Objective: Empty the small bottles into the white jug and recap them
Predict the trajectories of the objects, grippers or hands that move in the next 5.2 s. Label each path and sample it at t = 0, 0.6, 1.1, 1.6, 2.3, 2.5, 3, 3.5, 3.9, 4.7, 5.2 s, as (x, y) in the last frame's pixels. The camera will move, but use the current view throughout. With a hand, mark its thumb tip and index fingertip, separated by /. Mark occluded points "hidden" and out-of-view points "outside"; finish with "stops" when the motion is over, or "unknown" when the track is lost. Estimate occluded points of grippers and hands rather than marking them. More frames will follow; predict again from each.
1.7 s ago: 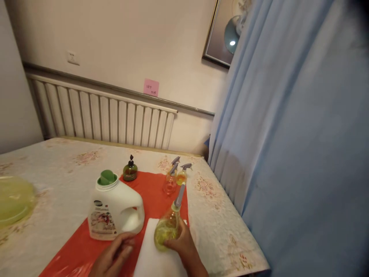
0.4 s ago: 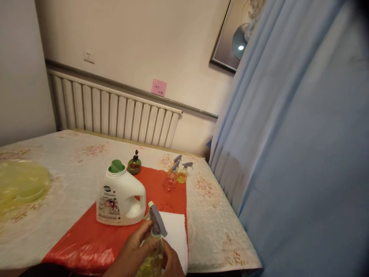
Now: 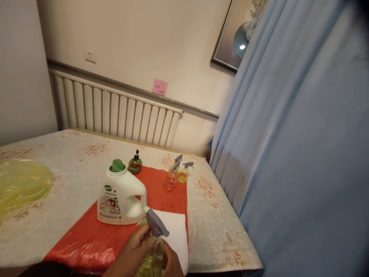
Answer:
yellow-green ribbed spray bottle: (152, 261) (152, 263) (150, 266) (148, 268) (147, 268) (147, 270) (147, 270) (149, 269) stops
gray spray head with pale yellow trigger: (156, 223) (158, 224) (157, 230) (156, 235) (154, 229) (150, 227) (148, 221) (137, 211) (136, 210) (131, 210) (101, 205)
left hand: (158, 236)/(162, 225) (156, 236)/(161, 229) (158, 241)/(163, 227) (156, 245)/(161, 235) (152, 252)/(160, 226) (152, 246)/(160, 233) (152, 238)/(157, 226) (141, 224)/(148, 217) (142, 222)/(148, 215) (137, 221)/(142, 215) (112, 210)/(117, 203)
right hand: outside/(152, 240) outside/(151, 241) outside/(152, 240) outside/(150, 245) outside/(151, 243) outside/(146, 246) outside/(147, 249) outside/(150, 249) stops

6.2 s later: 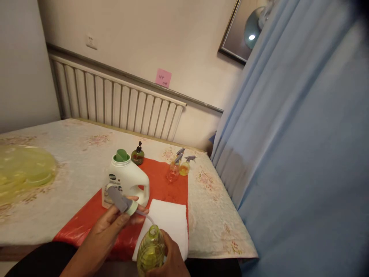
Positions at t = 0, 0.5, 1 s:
yellow-green ribbed spray bottle: (150, 252) (150, 253) (159, 246)
gray spray head with pale yellow trigger: (121, 200) (126, 198) (88, 200)
left hand: (130, 211)/(135, 201) (139, 213)/(143, 206) (103, 202)/(108, 195)
right hand: outside/(152, 234) outside/(152, 233) (155, 271)/(157, 232)

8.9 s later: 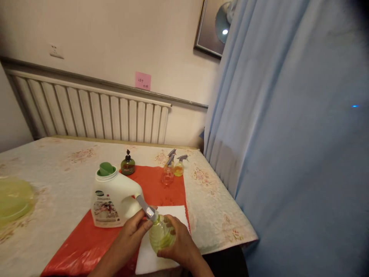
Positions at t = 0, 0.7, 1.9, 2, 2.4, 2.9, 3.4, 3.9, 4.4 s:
gray spray head with pale yellow trigger: (146, 209) (147, 208) (146, 208) (147, 208) (151, 206) (160, 203) stops
left hand: (154, 218)/(157, 209) (153, 219)/(157, 212) (150, 221)/(155, 217) (151, 221)/(156, 216) (158, 215)/(160, 212) (162, 213)/(162, 206) (160, 212)/(161, 204) (158, 212)/(160, 206) (159, 214)/(160, 207)
right hand: (159, 259)/(163, 216) (157, 261)/(163, 219) (152, 267)/(162, 221) (152, 266)/(160, 223) (154, 265)/(162, 223) (159, 260)/(165, 227) stops

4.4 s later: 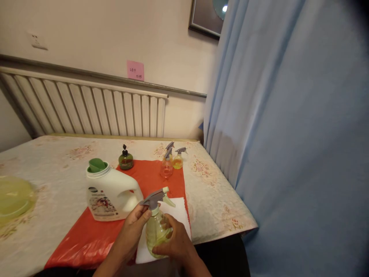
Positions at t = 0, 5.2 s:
yellow-green ribbed spray bottle: (159, 234) (106, 167)
gray spray head with pale yellow trigger: (155, 199) (101, 156)
pink transparent spray bottle: (167, 169) (141, 226)
gray spray head with mint trigger: (169, 153) (143, 190)
left hand: (153, 209)/(155, 201) (128, 227)/(144, 218)
right hand: (153, 254)/(159, 220) (139, 244)/(151, 203)

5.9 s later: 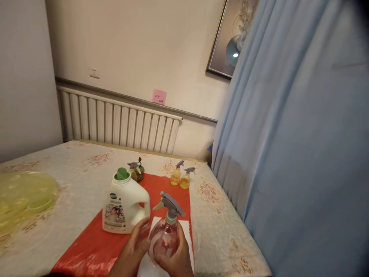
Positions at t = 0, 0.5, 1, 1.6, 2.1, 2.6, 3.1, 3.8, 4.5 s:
pink transparent spray bottle: (164, 241) (152, 265) (152, 265) (152, 268) (154, 268) (154, 268) (154, 267) (155, 261) (155, 262)
gray spray head with mint trigger: (171, 205) (158, 221) (157, 225) (158, 228) (157, 226) (155, 222) (155, 222) (155, 216) (142, 198)
left hand: (149, 236)/(150, 220) (157, 229)/(167, 220) (161, 244)/(165, 220) (157, 236)/(164, 223) (158, 240)/(164, 228) (160, 244)/(163, 231) (161, 245)/(163, 231) (160, 230)/(163, 223) (145, 208)/(151, 200)
right hand: (154, 255)/(168, 218) outside/(156, 236) outside/(153, 239) outside/(153, 240) outside/(156, 236) outside/(157, 234) outside/(155, 236) outside/(157, 236) outside/(156, 240)

